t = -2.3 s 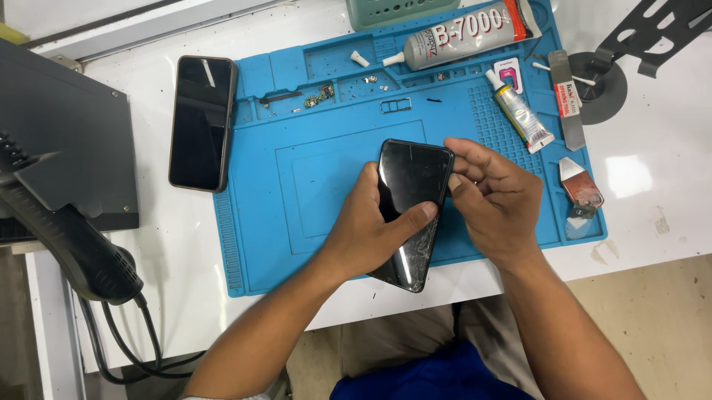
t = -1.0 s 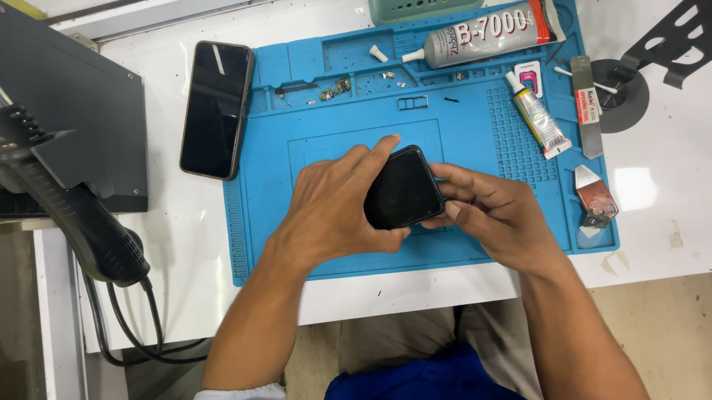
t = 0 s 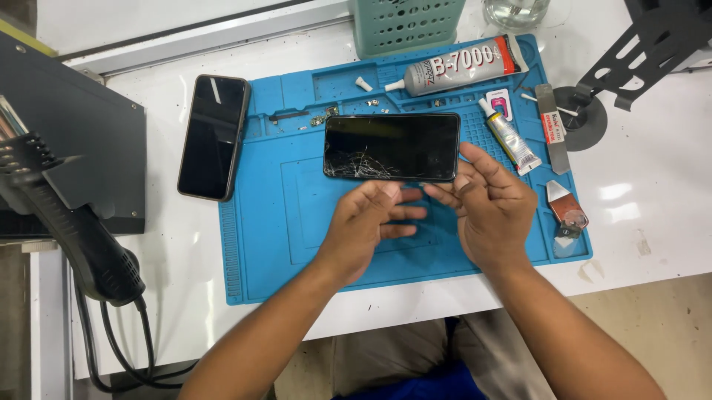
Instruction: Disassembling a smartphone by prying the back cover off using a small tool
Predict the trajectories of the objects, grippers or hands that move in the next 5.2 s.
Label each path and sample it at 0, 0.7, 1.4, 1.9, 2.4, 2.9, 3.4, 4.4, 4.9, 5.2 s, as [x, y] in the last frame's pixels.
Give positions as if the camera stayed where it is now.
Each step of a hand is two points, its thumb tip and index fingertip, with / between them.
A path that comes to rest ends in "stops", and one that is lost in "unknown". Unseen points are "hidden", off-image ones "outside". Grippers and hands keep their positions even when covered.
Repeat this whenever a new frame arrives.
black smartphone with cracked screen: [392, 147] [376, 150] [370, 158] [367, 163] [369, 166] stops
left hand: [399, 188]/[409, 194] [387, 144]/[389, 141] [386, 154]/[386, 151] [385, 158]/[387, 155] [390, 162]/[389, 165] [390, 163]/[390, 172] [394, 165]/[394, 163] [398, 168]/[397, 159] [393, 167]/[396, 158] [393, 171]/[397, 163]
right hand: [462, 180]/[464, 147] [436, 193]/[448, 151] [434, 192]/[438, 154] [438, 190]/[435, 159] [438, 196]/[450, 143] [440, 192]/[451, 147] [443, 189]/[453, 143] [445, 198]/[455, 152] [445, 193]/[456, 150] [447, 191]/[457, 149]

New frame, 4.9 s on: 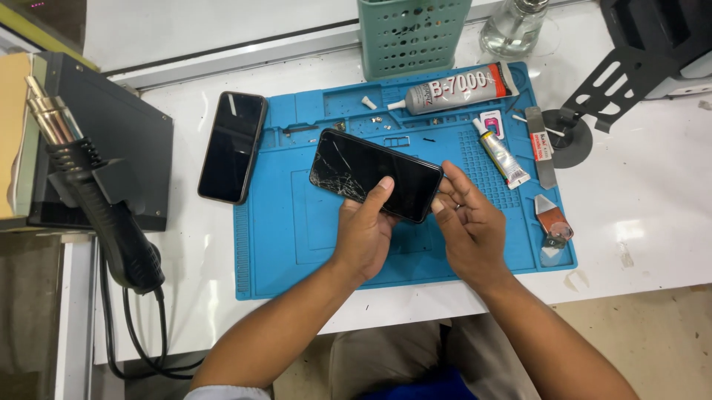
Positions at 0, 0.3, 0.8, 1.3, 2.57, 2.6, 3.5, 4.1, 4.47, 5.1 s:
black smartphone with cracked screen: [376, 174] [376, 176] [377, 178] [375, 182] [378, 186] [378, 186] [382, 190] [386, 189] [386, 182] [385, 181]
left hand: [393, 178]/[396, 171] [393, 182]/[398, 175] [393, 183]/[396, 178] [394, 182]/[400, 185] [396, 189]/[400, 186] [396, 189]/[400, 186] [400, 192]/[401, 188] [404, 193]/[405, 186] [404, 192]/[406, 181] [403, 194]/[406, 179]
right hand: [441, 204]/[452, 165] [444, 202]/[452, 164] [441, 199]/[445, 158] [443, 203]/[448, 164] [442, 201]/[442, 160] [442, 201]/[442, 160] [453, 199]/[449, 173] [459, 195]/[453, 178] [457, 198]/[450, 181] [454, 204]/[446, 190]

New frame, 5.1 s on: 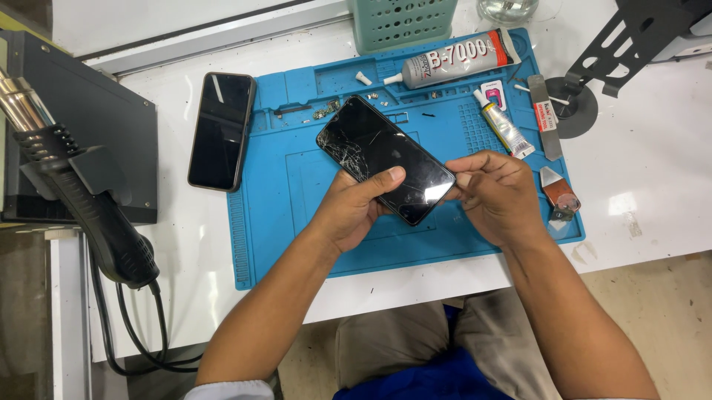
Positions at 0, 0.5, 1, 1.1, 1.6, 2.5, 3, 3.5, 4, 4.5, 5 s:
black smartphone with cracked screen: [385, 159] [389, 161] [380, 152] [375, 148] [373, 160] [382, 157] [383, 158] [394, 167] [400, 171] [404, 175] [407, 177]
left hand: [405, 171]/[407, 155] [405, 172]/[408, 157] [393, 157]/[398, 148] [386, 151]/[387, 137] [391, 161]/[380, 148] [398, 159]/[387, 151] [402, 164]/[389, 153] [411, 175]/[402, 155] [417, 178]/[408, 155] [418, 181]/[410, 157] [420, 184]/[414, 162]
right hand: [458, 180]/[449, 166] [456, 185]/[442, 163] [438, 190]/[424, 164] [435, 192]/[423, 165] [427, 217]/[415, 184] [431, 210]/[421, 187] [427, 217]/[417, 189] [431, 218]/[423, 183] [436, 213]/[430, 172] [435, 212]/[431, 168] [443, 204]/[441, 172]

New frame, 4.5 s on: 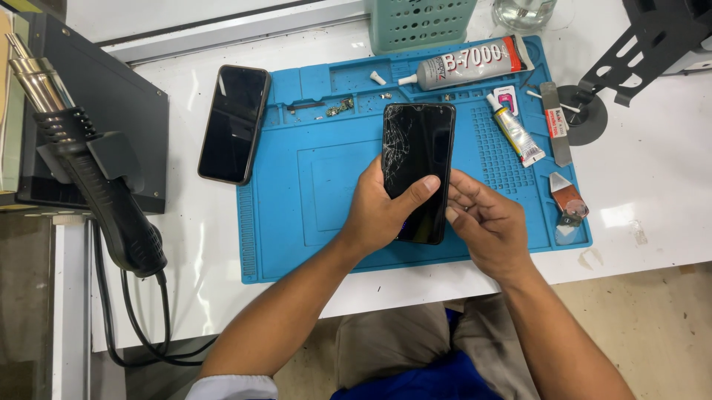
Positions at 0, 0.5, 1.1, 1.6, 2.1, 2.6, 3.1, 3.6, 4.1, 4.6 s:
black smartphone with cracked screen: [417, 172] [420, 175] [426, 180] [426, 182] [429, 185] [440, 176] [412, 157] stops
left hand: [434, 178]/[425, 155] [435, 181]/[429, 160] [442, 187]/[434, 166] [443, 188]/[436, 165] [449, 193]/[439, 167] [459, 241]/[406, 146] [435, 211]/[417, 146] [440, 209]/[415, 143] [439, 215]/[400, 142] [427, 228]/[391, 138]
right hand: [447, 211]/[444, 167] [454, 204]/[453, 172] [455, 205]/[452, 165] [458, 202]/[457, 171] [460, 198]/[459, 175] [466, 189]/[467, 167] [441, 218]/[442, 178] [444, 227]/[441, 194] [446, 228]/[442, 202] [442, 222]/[440, 191]

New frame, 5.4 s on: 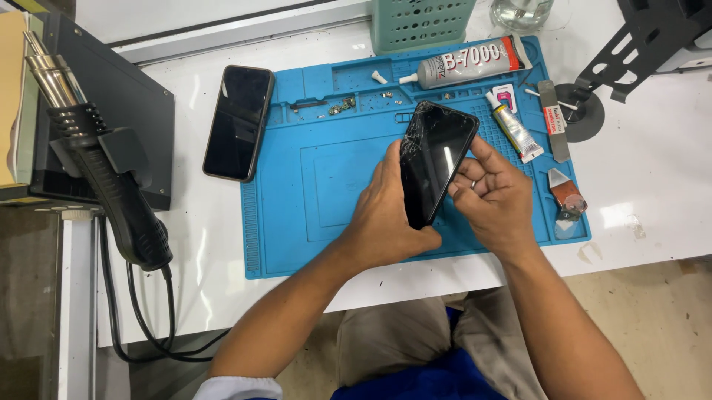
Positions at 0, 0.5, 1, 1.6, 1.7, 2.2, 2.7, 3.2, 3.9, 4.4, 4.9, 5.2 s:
black smartphone with cracked screen: [432, 164] [435, 171] [438, 173] [443, 182] [442, 181] [441, 188] [434, 194] [426, 186] [430, 169] [443, 174] [431, 182] [428, 175]
left hand: [430, 229]/[401, 135] [428, 238]/[403, 144] [427, 240]/[404, 147] [426, 250]/[409, 155] [426, 251]/[410, 156] [431, 255]/[410, 161] [421, 260]/[407, 166] [409, 252]/[402, 150] [429, 233]/[416, 156] [440, 246]/[419, 157] [436, 252]/[415, 177] [436, 247]/[415, 175]
right hand: [450, 185]/[460, 131] [467, 178]/[470, 138] [475, 175]/[487, 128] [485, 173]/[487, 138] [485, 173]/[486, 139] [488, 169]/[485, 141] [486, 168]/[478, 151] [480, 162]/[471, 144] [440, 212]/[429, 170] [440, 216]/[434, 165] [429, 223]/[428, 164] [422, 220]/[429, 157]

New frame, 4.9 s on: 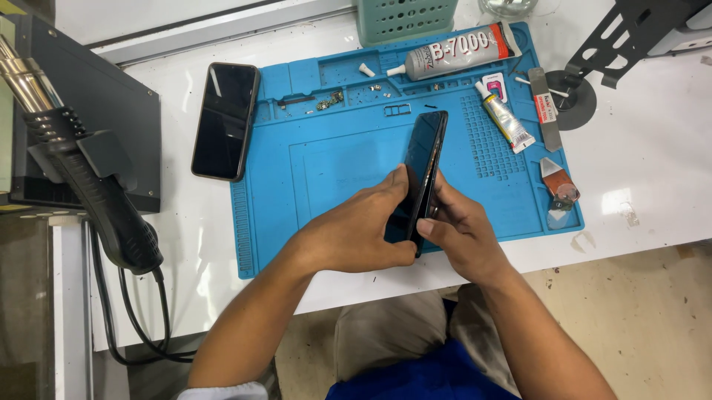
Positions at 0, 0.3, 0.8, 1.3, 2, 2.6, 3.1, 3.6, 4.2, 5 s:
black smartphone with cracked screen: [422, 178] [418, 171] [424, 165] [422, 176] [423, 181] [428, 181] [417, 172] [402, 160] [392, 155] [399, 163]
black phone back cover: [429, 189] [425, 185] [434, 177] [438, 187] [436, 197] [440, 197] [439, 194] [451, 187] [451, 180] [627, 177]
left hand: [426, 249]/[405, 173] [426, 245]/[406, 171] [420, 235]/[405, 162] [407, 233]/[396, 156] [396, 240]/[398, 153] [398, 241]/[405, 155] [396, 221]/[407, 161] [384, 209]/[421, 177] [387, 198]/[405, 165] [394, 200]/[406, 169]
right hand: [421, 219]/[419, 159] [414, 216]/[420, 152] [414, 210]/[421, 145] [428, 203]/[417, 165] [479, 163]/[469, 139] [487, 159]/[474, 142] [473, 161]/[481, 132] [491, 155]/[497, 133] [459, 182]/[480, 123] [647, 167]/[661, 133]

